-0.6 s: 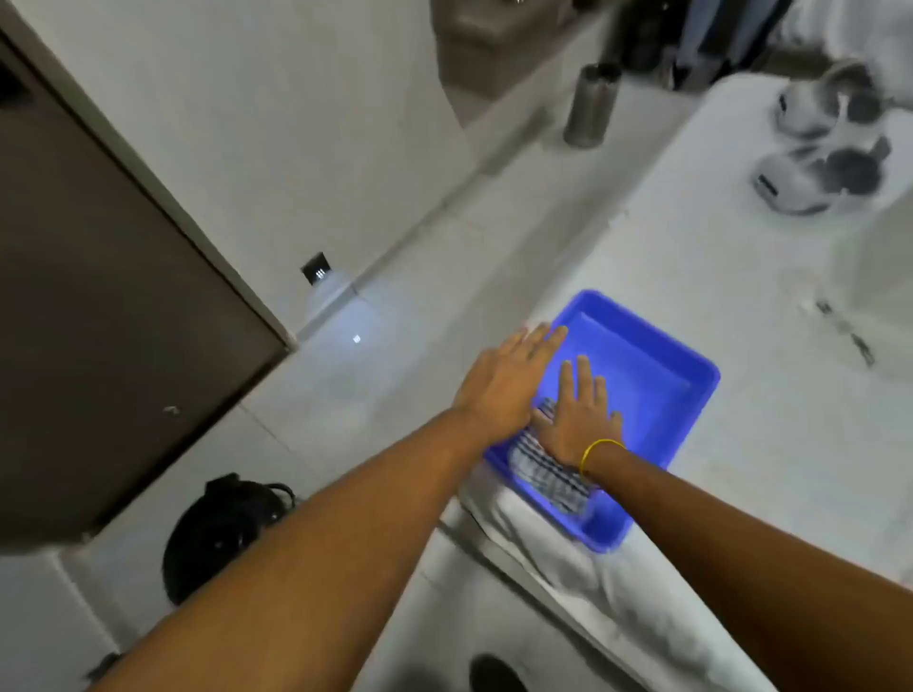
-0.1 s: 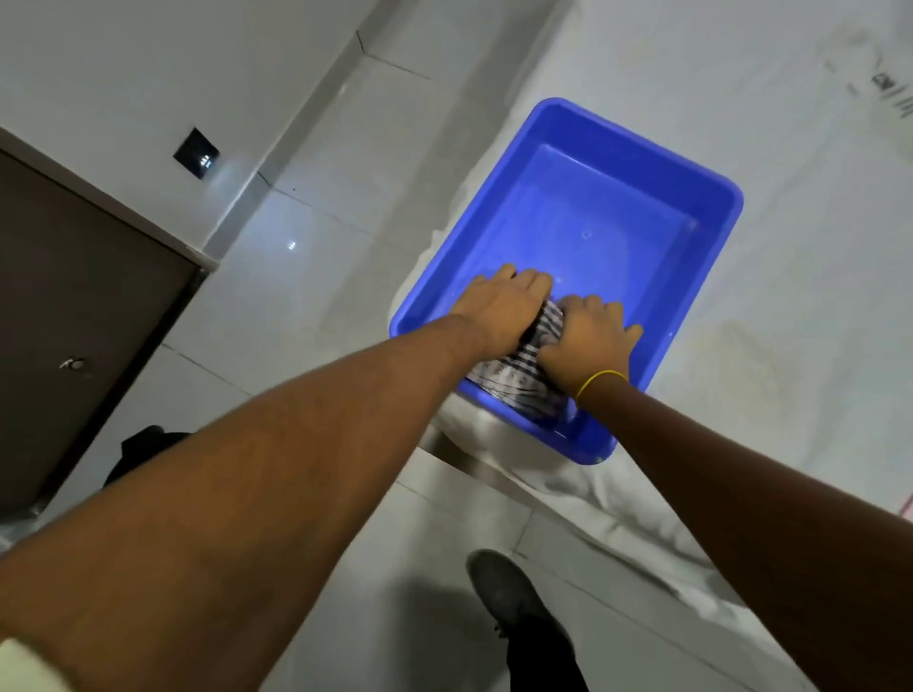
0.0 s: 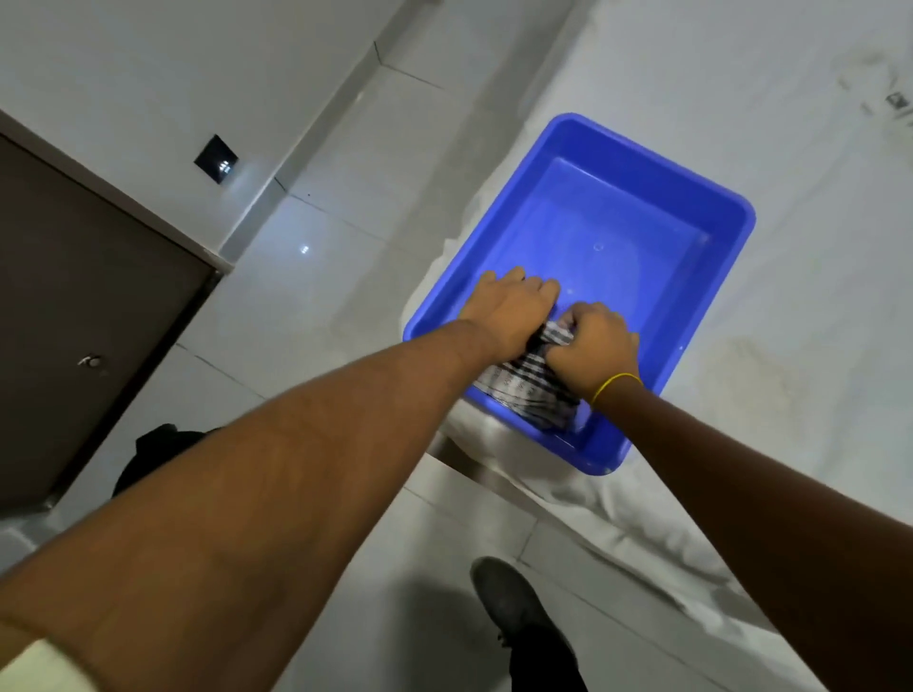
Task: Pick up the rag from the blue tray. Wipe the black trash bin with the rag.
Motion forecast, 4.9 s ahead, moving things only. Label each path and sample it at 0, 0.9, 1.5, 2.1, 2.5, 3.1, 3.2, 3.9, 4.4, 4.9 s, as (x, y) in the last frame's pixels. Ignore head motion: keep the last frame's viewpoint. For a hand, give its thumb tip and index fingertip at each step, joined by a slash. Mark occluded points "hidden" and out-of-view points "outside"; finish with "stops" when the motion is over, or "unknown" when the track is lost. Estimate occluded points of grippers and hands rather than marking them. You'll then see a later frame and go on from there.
checkered rag: (534, 380) (271, 460) (284, 491) (312, 450) (294, 464) (267, 468) (271, 461) (263, 479) (301, 470) (260, 504)
black pedal trash bin: (160, 451) (160, 451) (160, 451) (233, 529) (222, 523) (218, 547) (214, 545) (205, 546) (221, 543) (217, 558)
left hand: (512, 325)/(536, 300) (248, 445)/(259, 437) (249, 506)/(232, 504) (246, 475)/(238, 479) (204, 461)/(202, 468) (247, 512)/(229, 513) (237, 505)/(216, 514) (190, 476)/(170, 497) (187, 464)/(175, 487) (165, 519)/(163, 522)
right hand: (559, 345)/(561, 341) (264, 456)/(261, 434) (286, 481)/(277, 477) (305, 465)/(311, 440) (283, 494)/(282, 467) (259, 493)/(258, 469) (268, 480)/(266, 458) (259, 490)/(252, 469) (285, 485)/(279, 461) (248, 543)/(231, 519)

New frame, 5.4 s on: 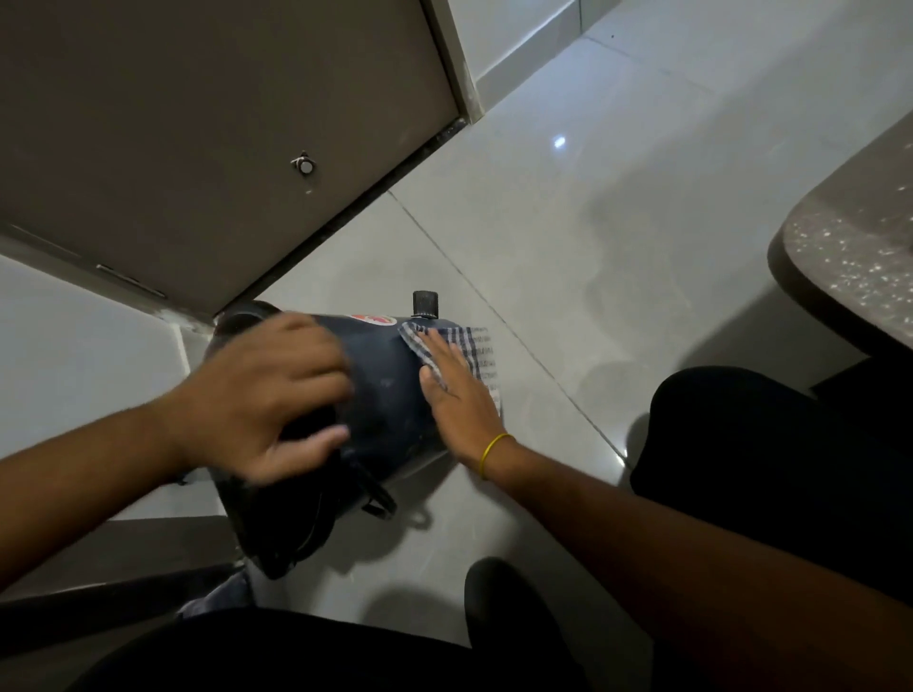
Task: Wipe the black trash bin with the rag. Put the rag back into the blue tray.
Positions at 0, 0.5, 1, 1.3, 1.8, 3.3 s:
checkered rag: (456, 354) (411, 360) (411, 324) (441, 389) (439, 406) outside
black pedal trash bin: (347, 421) (333, 414) (325, 411) (315, 394) (316, 376) (256, 207)
left hand: (347, 413)/(332, 395) (351, 405)/(342, 368) (341, 306)/(338, 308) (297, 263)/(310, 282) (290, 230)/(309, 257) outside
right hand: (423, 368)/(422, 329) (361, 399)/(356, 336) (386, 337)/(378, 316) (427, 378)/(427, 356) (431, 378)/(421, 373) outside

